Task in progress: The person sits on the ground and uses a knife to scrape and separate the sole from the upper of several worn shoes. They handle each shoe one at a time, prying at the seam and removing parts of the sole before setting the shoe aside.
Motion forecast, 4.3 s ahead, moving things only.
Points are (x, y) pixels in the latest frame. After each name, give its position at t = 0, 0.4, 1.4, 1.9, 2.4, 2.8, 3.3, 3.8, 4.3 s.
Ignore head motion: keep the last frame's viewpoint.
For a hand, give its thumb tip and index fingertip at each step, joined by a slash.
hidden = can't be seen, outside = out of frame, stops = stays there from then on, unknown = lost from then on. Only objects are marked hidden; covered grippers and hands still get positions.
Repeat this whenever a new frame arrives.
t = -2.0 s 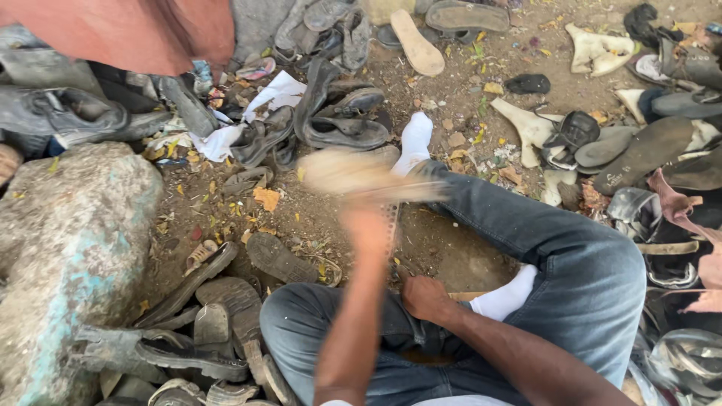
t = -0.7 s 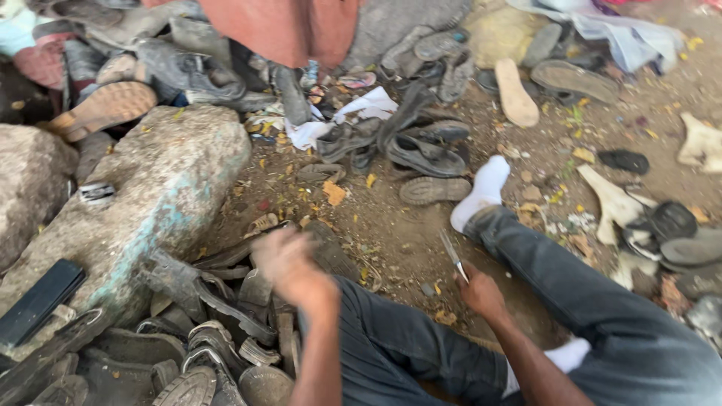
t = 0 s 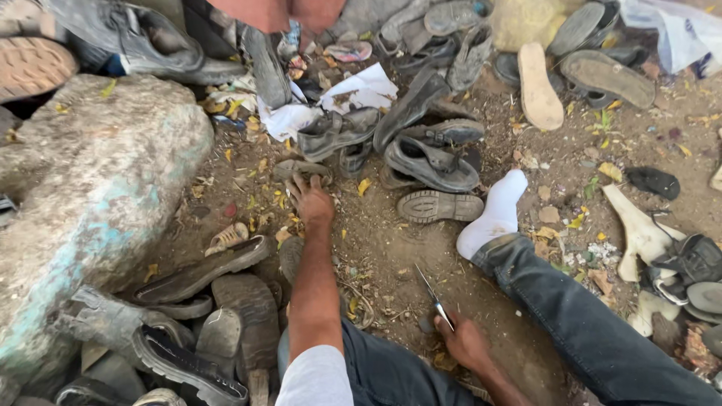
knife: (435, 301) (446, 281) (473, 263) (478, 257) (475, 256) (473, 260) (479, 293) (455, 301) (461, 300)
small worn gray-brown shoe: (302, 173) (370, 193) (440, 260) (452, 253) (456, 261) (455, 256) (446, 260) (452, 264) (455, 267)
left hand: (325, 185)/(314, 168) (367, 220)/(370, 209) (428, 260)/(433, 223) (441, 261)/(463, 243) (456, 278)/(471, 264) (453, 272)/(467, 264) (448, 286)/(439, 255) (452, 271)/(438, 269) (459, 272)/(447, 281)
right hand: (438, 318)/(441, 308) (443, 291)/(446, 286) (469, 280)/(475, 263) (475, 282)/(480, 268) (472, 279)/(478, 264) (473, 284)/(477, 273) (474, 298)/(482, 289) (456, 313)/(457, 312) (457, 307)/(458, 305)

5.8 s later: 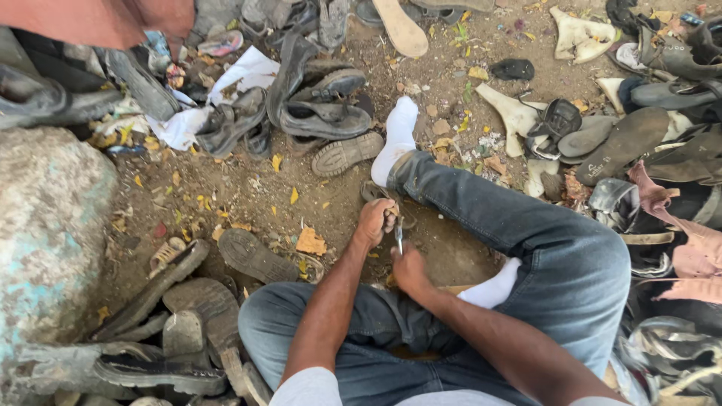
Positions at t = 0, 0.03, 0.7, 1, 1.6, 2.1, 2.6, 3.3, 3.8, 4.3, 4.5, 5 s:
knife: (399, 237) (397, 237) (405, 247) (407, 230) (390, 211) (386, 224) (374, 251) (398, 232) (398, 231) (378, 258) (371, 263) (406, 204)
small worn gray-brown shoe: (381, 204) (380, 205) (395, 219) (378, 215) (370, 204) (370, 206) (363, 207) (379, 210) (387, 211) (378, 211) stops
left hand: (394, 195)/(394, 205) (392, 194)/(393, 203) (383, 216)/(397, 201) (375, 216)/(370, 217) (367, 204)/(374, 193) (378, 195)/(372, 190) (368, 193)/(366, 185) (389, 191)/(379, 181) (400, 207)/(397, 196) (388, 191)/(383, 176) (363, 185)/(360, 177) (358, 207)/(327, 181)
right hand: (393, 249)/(399, 253) (392, 248)/(398, 252) (400, 252)/(404, 247) (411, 247)/(417, 243) (388, 220)/(389, 212) (384, 236)/(389, 239) (378, 264)/(381, 263) (399, 242)/(405, 243) (394, 243)/(398, 249) (372, 269)/(378, 273) (372, 285)/(371, 281) (409, 219)/(412, 216)

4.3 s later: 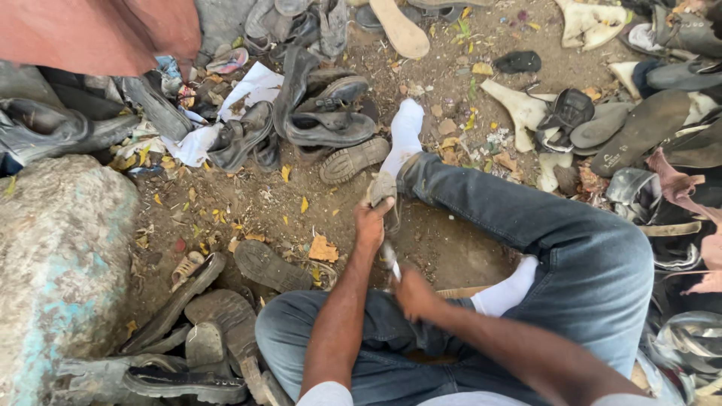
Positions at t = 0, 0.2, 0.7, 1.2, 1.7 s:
knife: (391, 261) (385, 267) (416, 206) (387, 198) (389, 203)
left hand: (397, 194)/(391, 179) (372, 189)/(368, 181) (369, 211)/(337, 188) (383, 200)/(382, 203) (376, 206)/(373, 209)
right hand: (386, 272)/(392, 276) (386, 288)/(386, 284) (420, 220)/(423, 218) (392, 206)/(394, 201) (394, 213)/(394, 209)

